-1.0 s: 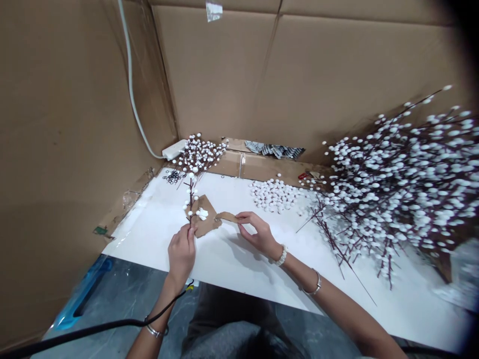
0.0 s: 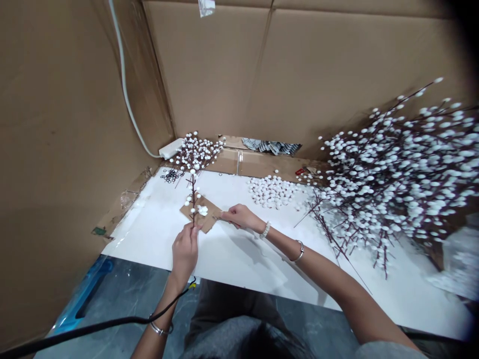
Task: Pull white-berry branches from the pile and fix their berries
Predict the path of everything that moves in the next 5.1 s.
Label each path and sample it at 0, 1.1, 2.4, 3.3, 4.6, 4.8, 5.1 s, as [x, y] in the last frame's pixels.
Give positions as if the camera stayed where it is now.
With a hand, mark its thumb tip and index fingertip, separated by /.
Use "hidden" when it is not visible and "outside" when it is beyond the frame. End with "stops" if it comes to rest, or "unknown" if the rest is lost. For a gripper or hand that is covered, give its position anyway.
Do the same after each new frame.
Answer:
white-berry branch: [194, 198] [189, 196] [181, 197] [219, 192] [212, 195] [214, 194] [198, 195]
small cardboard strip: [223, 215] [226, 207] [238, 208] [233, 208] [230, 208] [232, 204] [234, 199]
left hand: [195, 228]/[197, 226] [195, 228]/[196, 226] [195, 227]/[194, 227] [226, 221]/[221, 220] [227, 223]/[223, 219] [230, 223]/[224, 219] [210, 220]/[205, 220]
right hand: [220, 214]/[233, 223] [227, 210]/[231, 211] [238, 198]/[238, 201] [237, 198]/[236, 199] [232, 207]/[228, 211] [234, 205]/[231, 211] [235, 199]/[238, 207]

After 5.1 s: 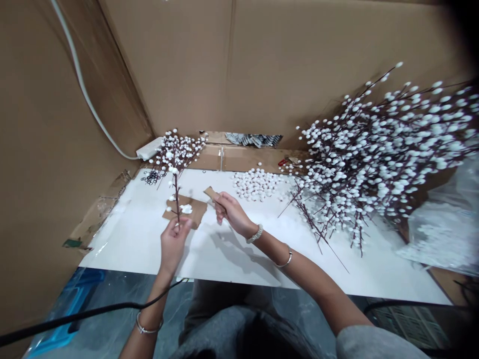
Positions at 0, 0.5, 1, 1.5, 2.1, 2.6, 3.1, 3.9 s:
white-berry branch: [177, 195] [169, 194] [188, 198] [200, 198] [213, 226] stops
small cardboard strip: [213, 196] [209, 200] [212, 199] [208, 196] [203, 195] stops
cardboard piece with white glue: [185, 210] [185, 210] [195, 206] stops
left hand: [191, 220]/[187, 221] [163, 215]/[161, 213] [179, 219]/[179, 223] [187, 219]/[178, 206] [188, 226]/[191, 222] stops
right hand: [214, 197]/[218, 204] [210, 201]/[212, 207] [215, 198]/[217, 204] [205, 195]/[206, 199] stops

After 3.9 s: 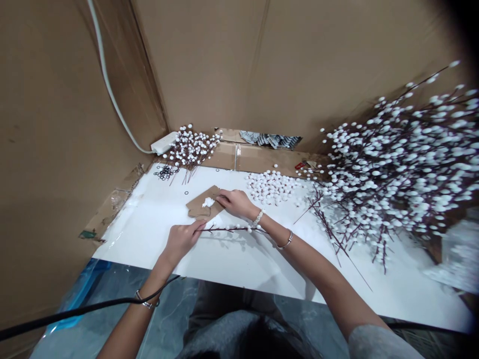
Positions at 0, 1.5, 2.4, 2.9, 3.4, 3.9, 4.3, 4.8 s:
white-berry branch: [228, 229] [228, 228] [229, 228] [229, 228] [229, 227] [229, 228] [229, 227] [227, 216]
small cardboard strip: [216, 194] [217, 195] [218, 198] [218, 197] [220, 195] [220, 196] [222, 194] [237, 180]
right hand: [219, 198]/[219, 199] [219, 198]/[219, 200] [217, 199]/[220, 203] [217, 198]/[220, 202] [217, 197]/[221, 202] [218, 196]/[221, 201] [221, 194]/[225, 198] [240, 178]/[241, 185]

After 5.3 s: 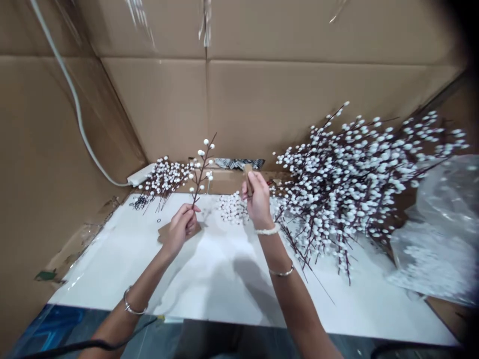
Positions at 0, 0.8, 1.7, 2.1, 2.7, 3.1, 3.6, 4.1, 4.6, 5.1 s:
white-berry branch: [203, 170] [262, 120] [270, 119] [271, 119] [288, 133] [295, 142] stops
small cardboard strip: [249, 177] [279, 172] [277, 169] [279, 171] [317, 163] [314, 161] [313, 161] [311, 161] [310, 161] [306, 162]
left hand: [196, 210]/[198, 213] [255, 171]/[255, 173] [255, 173]/[256, 175] [256, 173]/[258, 175] [260, 179]/[260, 181] stops
right hand: [249, 172]/[247, 178] [270, 169]/[266, 168] [269, 171]/[266, 171] [271, 170]/[269, 170] [315, 163]/[309, 168] [314, 161]/[307, 166] [313, 162]/[305, 167] [310, 162]/[303, 165] [309, 162]/[302, 165] [307, 162]/[299, 166]

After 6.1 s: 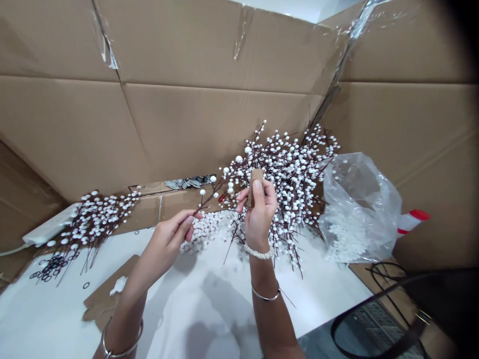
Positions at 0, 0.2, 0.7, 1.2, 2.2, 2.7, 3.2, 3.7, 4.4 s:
white-berry branch: [223, 182] [224, 183] [224, 184] [225, 185] [224, 183] [217, 182] [219, 191] stops
small cardboard strip: [256, 183] [256, 184] [257, 184] [256, 184] [254, 184] [253, 184] [270, 182] stops
left hand: [193, 218]/[201, 216] [193, 218]/[201, 218] [193, 219]/[201, 218] [194, 219]/[201, 218] [192, 218]/[199, 219] [186, 216]/[194, 219] [179, 221]/[182, 232] stops
right hand: [257, 181]/[253, 186] [257, 181]/[253, 186] [261, 180]/[255, 186] [258, 180]/[250, 185] [256, 181]/[249, 184] [256, 180]/[249, 184] [272, 179]/[266, 181] stops

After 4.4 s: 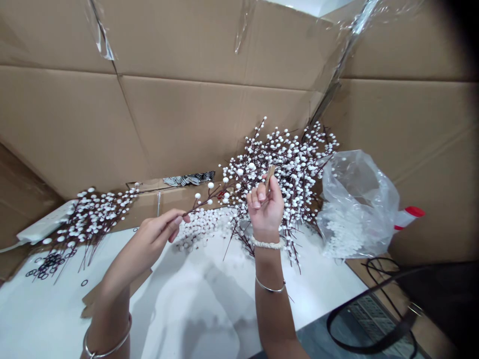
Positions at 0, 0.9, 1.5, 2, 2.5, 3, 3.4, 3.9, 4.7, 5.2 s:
white-berry branch: [220, 188] [219, 188] [219, 188] [219, 189] [217, 188] [213, 186] [211, 185] [209, 184] stops
left hand: [181, 218]/[183, 229] [180, 217]/[182, 228] [179, 219]/[180, 230] [180, 219]/[180, 231] [179, 218]/[182, 226] [177, 217]/[180, 225] [174, 217]/[178, 225] [171, 217]/[176, 224] [171, 215]/[176, 218] [174, 214]/[177, 216]

